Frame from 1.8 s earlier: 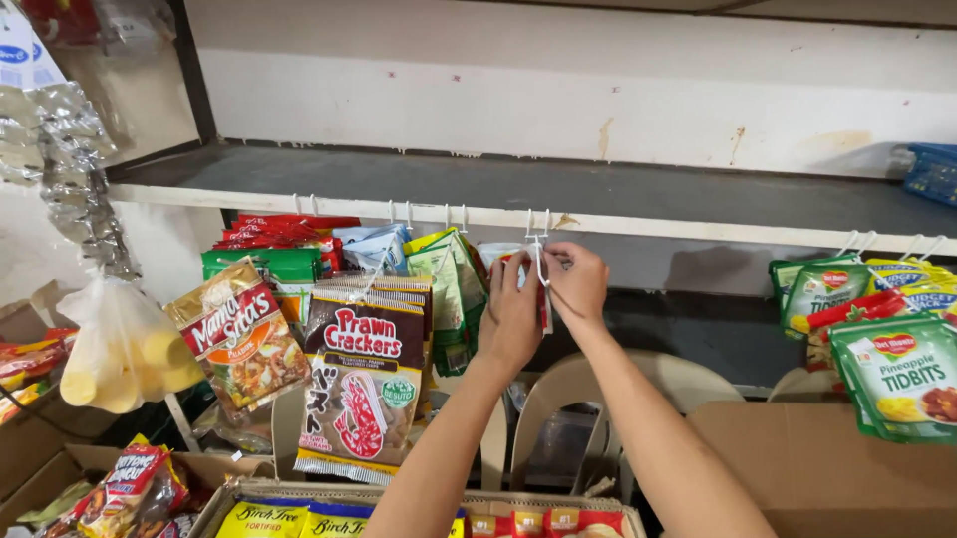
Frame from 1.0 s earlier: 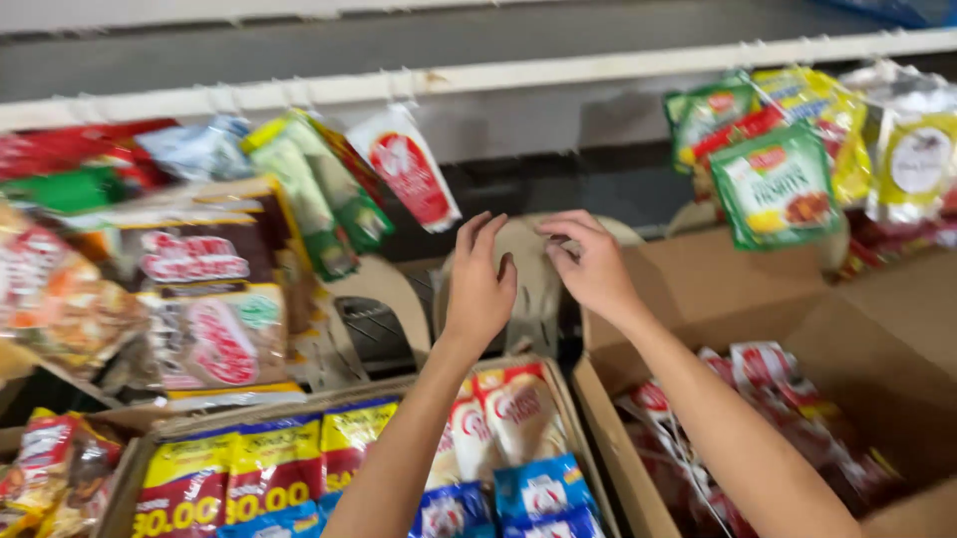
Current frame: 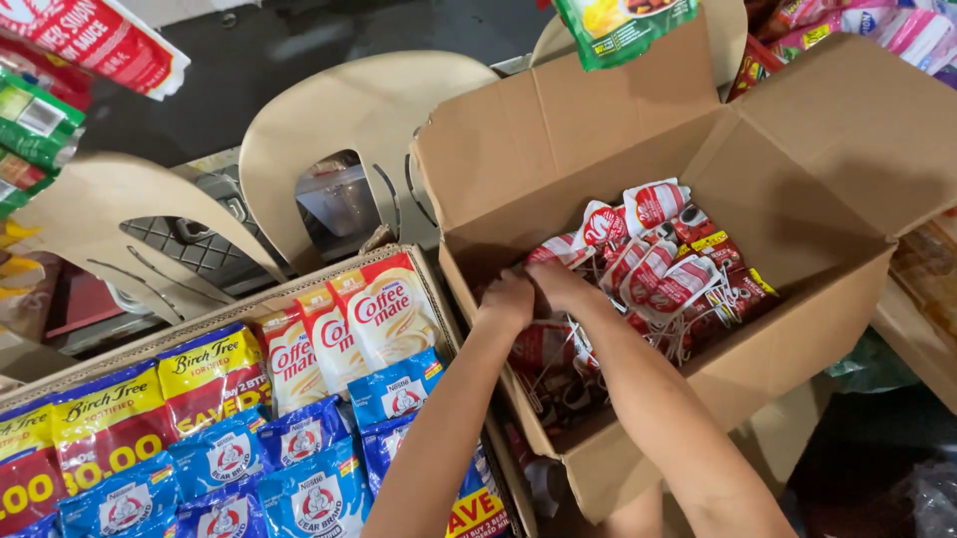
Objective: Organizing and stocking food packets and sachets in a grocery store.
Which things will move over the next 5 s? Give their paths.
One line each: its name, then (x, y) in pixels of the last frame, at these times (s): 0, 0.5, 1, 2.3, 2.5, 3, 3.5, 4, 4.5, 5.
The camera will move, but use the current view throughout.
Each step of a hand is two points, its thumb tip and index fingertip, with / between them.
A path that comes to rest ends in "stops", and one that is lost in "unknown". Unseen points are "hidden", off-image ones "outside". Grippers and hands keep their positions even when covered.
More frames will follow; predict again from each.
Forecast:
red and white soy sauce pouch: (535, 338) (539, 317) (526, 261) (436, 211) (343, 216) (130, 248) (21, 122) (18, 96) (61, 92) (67, 62)
left hand: (519, 300)/(513, 280) (517, 295)/(512, 286) (509, 214)/(525, 239) (450, 236)/(428, 225) (340, 247)/(310, 240) outside outside outside outside outside
right hand: (518, 285)/(521, 279) (541, 276)/(537, 268) (546, 264)/(539, 250) (446, 153)/(444, 160) (341, 174)/(338, 171) (54, 189)/(67, 193) outside outside outside outside

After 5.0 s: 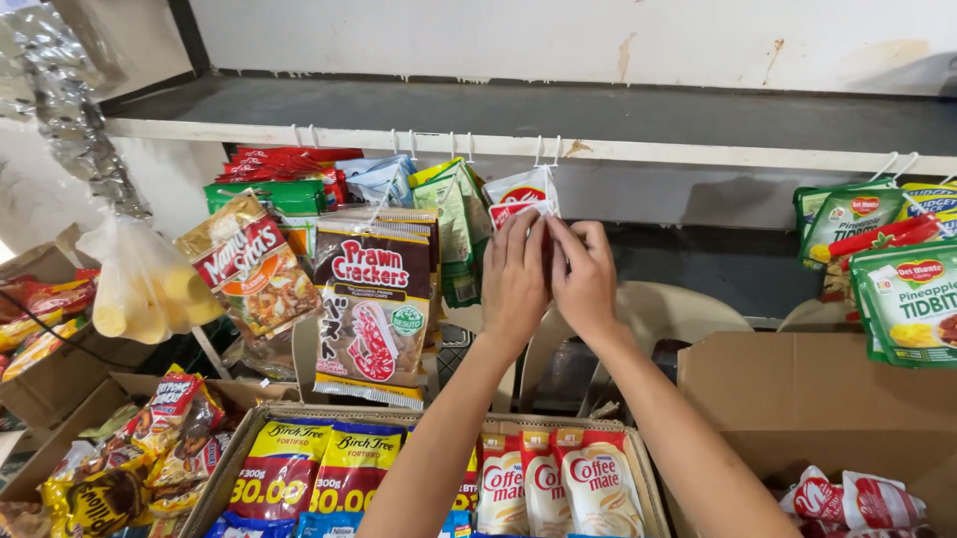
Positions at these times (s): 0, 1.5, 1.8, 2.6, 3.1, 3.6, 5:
red and white soy sauce pouch: (546, 260) (521, 227) stops
red and white soy sauce pouch: hidden hidden hidden outside outside outside (670, 488)
left hand: (544, 258)/(539, 218) (711, 420)/(718, 374) (773, 492)/(784, 444) outside outside outside/(754, 516) (603, 403)/(603, 392)
right hand: (557, 247)/(552, 217) (754, 416)/(768, 346) (810, 463)/(806, 429) outside outside outside (706, 454)/(710, 449)

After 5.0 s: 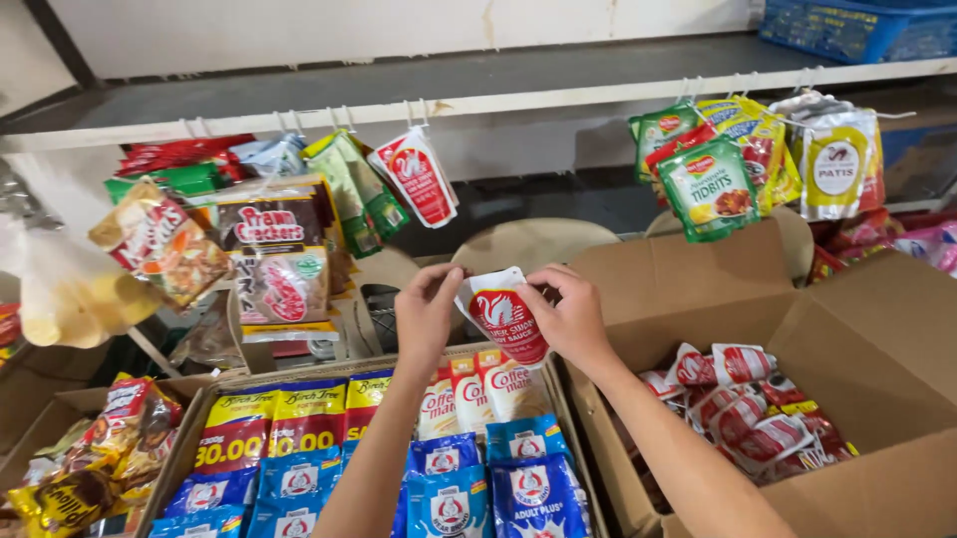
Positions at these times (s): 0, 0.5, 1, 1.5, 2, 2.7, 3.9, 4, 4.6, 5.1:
red and white soy sauce pouch: (504, 315) (430, 284) (412, 220) (413, 213) (424, 193) (415, 185) (418, 208) stops
red and white soy sauce pouch: (651, 382) (651, 382) (651, 382) (651, 382) (651, 382) (651, 382) (651, 382) (651, 382) (667, 383) (670, 384)
left hand: (457, 272)/(462, 269) (400, 227)/(397, 229) (371, 156)/(371, 156) (377, 149)/(374, 150) (395, 179)/(381, 145) (425, 199)/(403, 155) (622, 343)/(623, 329) (634, 361)/(633, 352) (644, 415)/(642, 412) (640, 399)/(637, 387)
right hand: (522, 287)/(528, 285) (428, 240)/(428, 238) (400, 166)/(400, 171) (404, 156)/(405, 163) (413, 153)/(416, 154) (418, 146)/(420, 149) (635, 333)/(629, 330) (646, 352)/(640, 345) (675, 427)/(667, 407) (677, 417)/(665, 401)

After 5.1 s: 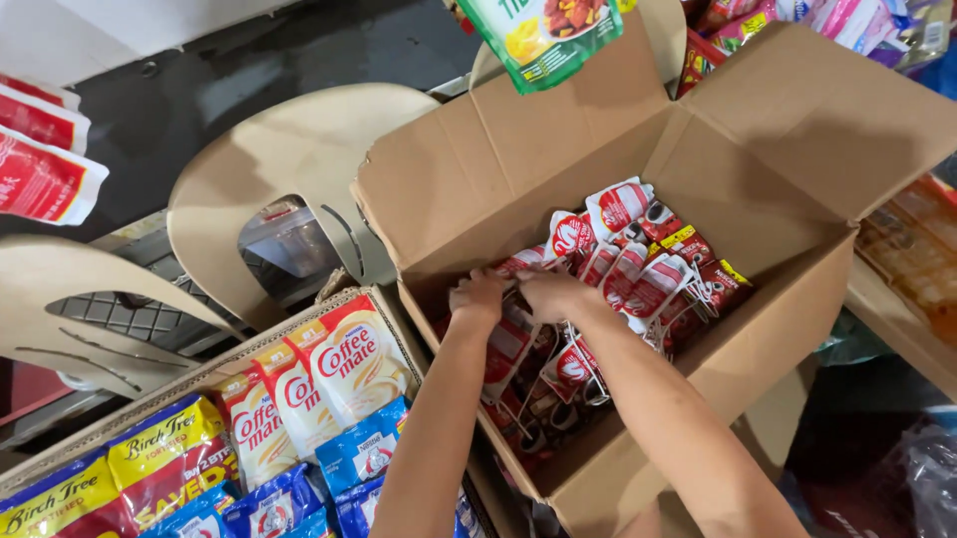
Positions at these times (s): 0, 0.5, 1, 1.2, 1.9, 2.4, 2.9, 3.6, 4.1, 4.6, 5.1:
red and white soy sauce pouch: (522, 267) (517, 280) (490, 296) (449, 300) (11, 518) outside outside outside outside outside outside
left hand: (493, 295)/(489, 280) (487, 288)/(488, 269) (463, 252)/(429, 233) (420, 259)/(426, 261) outside outside outside outside outside outside outside
right hand: (534, 309)/(519, 291) (542, 283)/(521, 272) (507, 271)/(495, 260) (467, 273)/(452, 264) (1, 474)/outside outside outside outside outside outside outside

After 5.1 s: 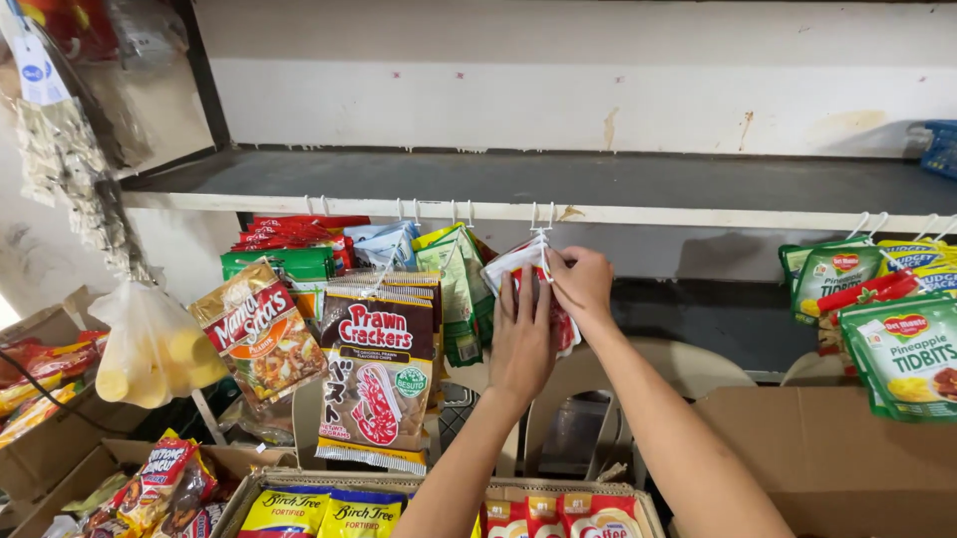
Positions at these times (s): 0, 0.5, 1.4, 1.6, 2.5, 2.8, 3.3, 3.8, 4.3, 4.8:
red and white soy sauce pouch: (538, 302) (519, 296) stops
left hand: (548, 327)/(541, 278) (606, 394)/(604, 339) outside outside outside outside outside outside/(830, 537) (705, 475)/(681, 471) (535, 460)/(532, 449)
right hand: (548, 247)/(555, 256) (645, 351)/(650, 344) outside outside outside (857, 530)/(850, 535) outside outside (709, 481)/(688, 471) (590, 458)/(577, 453)

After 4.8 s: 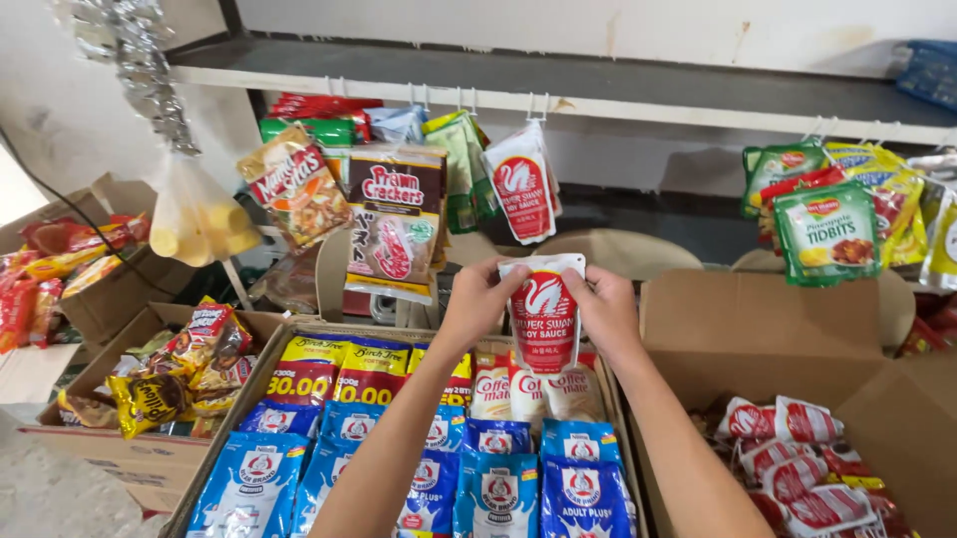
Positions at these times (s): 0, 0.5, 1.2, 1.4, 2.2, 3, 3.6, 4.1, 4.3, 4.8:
red and white soy sauce pouch: (544, 314) (519, 277) (516, 209) (516, 204) (518, 198) (521, 206) (513, 203) (513, 198) (511, 197) (517, 193)
left hand: (523, 270)/(522, 268) (509, 227)/(509, 229) (499, 160)/(500, 163) (500, 158)/(502, 161) (504, 153)/(504, 159) (508, 163)/(503, 181) (497, 169)/(504, 191) (497, 153)/(503, 174) (495, 152)/(501, 174) (508, 190)/(499, 161)
right hand: (566, 272)/(556, 273) (539, 231)/(529, 234) (539, 160)/(524, 167) (539, 160)/(525, 168) (540, 154)/(527, 166) (538, 162)/(532, 173) (541, 166)/(530, 184) (541, 149)/(528, 167) (538, 146)/(524, 164) (538, 150)/(535, 162)

